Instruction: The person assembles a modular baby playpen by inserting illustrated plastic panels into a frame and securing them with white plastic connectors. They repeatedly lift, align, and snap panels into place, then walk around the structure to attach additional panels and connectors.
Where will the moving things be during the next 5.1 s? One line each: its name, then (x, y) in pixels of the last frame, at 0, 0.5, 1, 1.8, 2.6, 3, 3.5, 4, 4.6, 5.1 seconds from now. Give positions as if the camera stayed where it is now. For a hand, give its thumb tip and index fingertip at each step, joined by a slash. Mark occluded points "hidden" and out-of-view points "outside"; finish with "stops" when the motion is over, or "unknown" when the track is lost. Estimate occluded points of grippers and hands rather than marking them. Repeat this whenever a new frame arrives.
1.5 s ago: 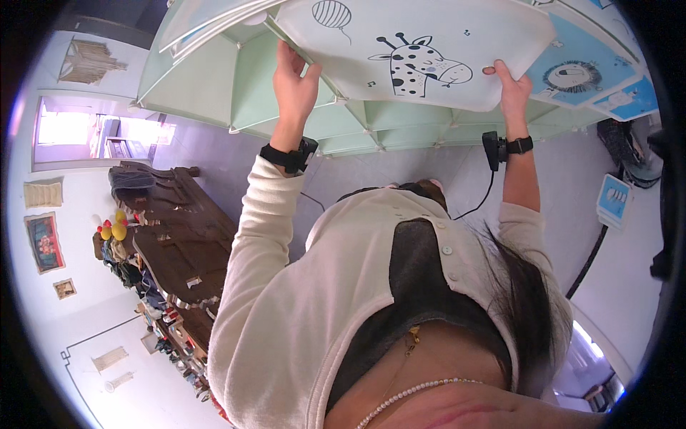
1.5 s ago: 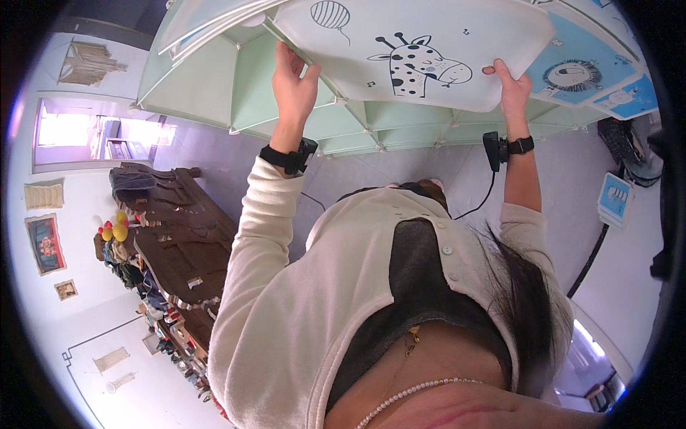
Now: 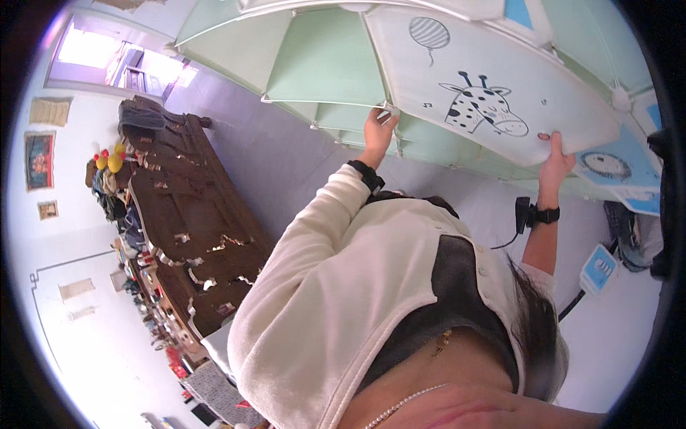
white giraffe panel: (478, 91) (490, 84) (495, 81) (488, 88) (482, 87) (479, 89) (479, 92) (478, 91) (474, 92) (485, 88)
right hand: (554, 131)/(551, 129) (558, 128)/(557, 121) (559, 127)/(559, 120) (553, 127)/(559, 117) (553, 125)/(557, 117) (551, 127)/(555, 118) (552, 133)/(554, 125) (552, 130)/(553, 125) (549, 126)/(550, 121) (534, 146)/(534, 135)

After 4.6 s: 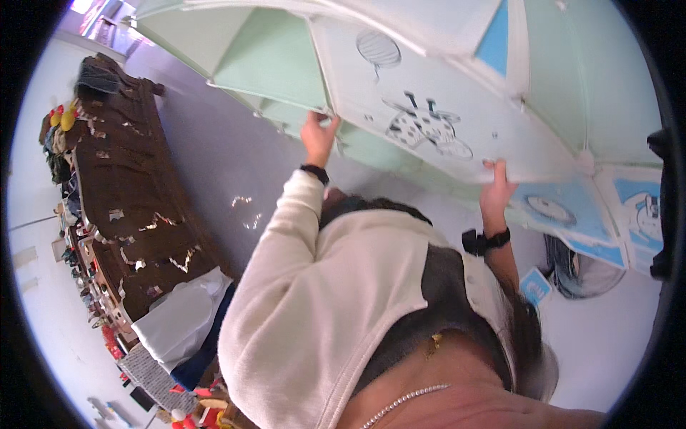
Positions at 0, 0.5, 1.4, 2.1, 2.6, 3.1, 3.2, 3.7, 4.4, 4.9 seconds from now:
white giraffe panel: (427, 109) (440, 107) (456, 123) (459, 125) (454, 132) (454, 137) (452, 137) (451, 141) (447, 136) (445, 125)
left hand: (337, 118)/(321, 114) (344, 115)/(332, 111) (348, 116)/(338, 111) (341, 116)/(338, 114) (342, 118)/(339, 114) (341, 119)/(338, 115) (341, 119)/(337, 114) (342, 117)/(337, 114) (340, 121)/(335, 117) (297, 103)/(298, 97)
right hand: (499, 159)/(502, 153) (478, 174)/(481, 163) (370, 126)/(366, 124) (368, 127)/(367, 124) (362, 131)/(361, 128) (367, 131)/(365, 130) (367, 130)/(366, 129) (364, 131)/(365, 131) (359, 136)/(354, 129) (358, 127)/(349, 120)

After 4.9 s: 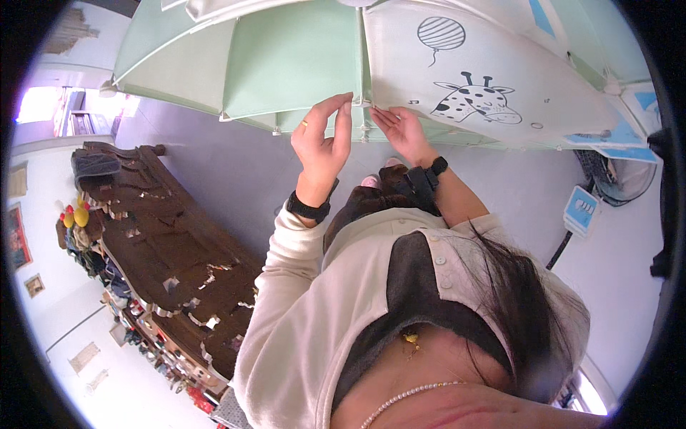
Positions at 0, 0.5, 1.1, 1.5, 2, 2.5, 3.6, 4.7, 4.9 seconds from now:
white giraffe panel: (472, 82) (455, 82) (449, 80) (446, 73) (448, 67) (444, 60) (449, 94) (441, 79) (436, 76)
left hand: (344, 106)/(343, 99) (331, 24)/outside outside outside outside (352, 105)/(347, 81) (353, 100)/(352, 95) (366, 101)/(352, 89) (364, 102)/(350, 90)
right hand: (393, 110)/(380, 106) (382, 110)/(374, 108) (378, 110)/(374, 110) (372, 108)/(371, 106) (375, 103)/(370, 102) (387, 99)/(379, 97) (400, 123)/(395, 122) (406, 112)/(406, 116) (407, 110)/(407, 116)

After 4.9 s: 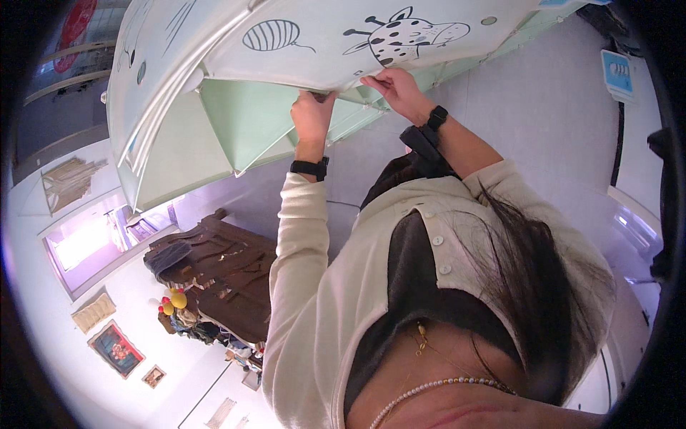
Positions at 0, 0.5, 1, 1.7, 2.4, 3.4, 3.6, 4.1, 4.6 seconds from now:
white giraffe panel: (379, 29) (369, 40) (370, 43) (380, 24) (378, 28) (386, 23) (386, 21) (379, 24) (390, 10)
left hand: (335, 95)/(315, 93) (334, 95)/(315, 95) (329, 102)/(315, 100) (339, 101)/(322, 93) (341, 97)/(321, 93) (341, 101)/(323, 89) (339, 101)/(322, 88) (242, 83)/(224, 74) (220, 81)/(215, 67)
right hand: (378, 76)/(380, 82) (371, 77)/(375, 78) (374, 79)/(375, 79) (372, 74)/(376, 79) (369, 72)/(382, 79) (361, 78)/(364, 84) (355, 85)/(374, 93) (511, 28)/(509, 21) outside

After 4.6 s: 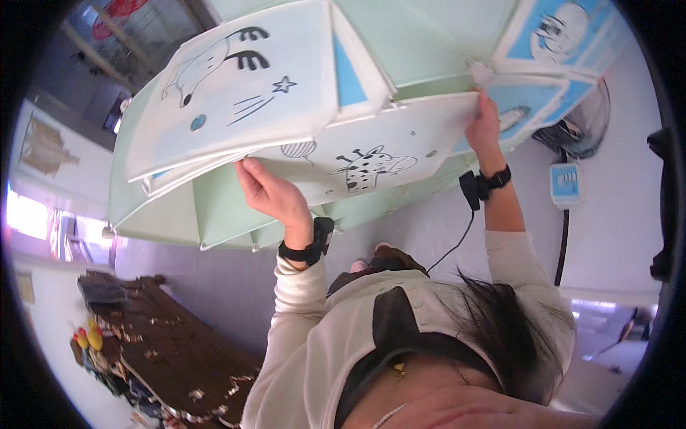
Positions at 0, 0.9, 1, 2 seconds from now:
white giraffe panel: (375, 152) (354, 159) stops
stack of illustrated panels with dog picture on top: (241, 86) (241, 86) (239, 87) (141, 172)
left hand: (246, 163)/(242, 148) (115, 147)/(123, 143) (123, 142)/(132, 138) (98, 197)/(107, 196)
right hand: (482, 93)/(464, 89) (393, 46)/(385, 28) (380, 41)/(379, 32) (223, 209)/(229, 204)

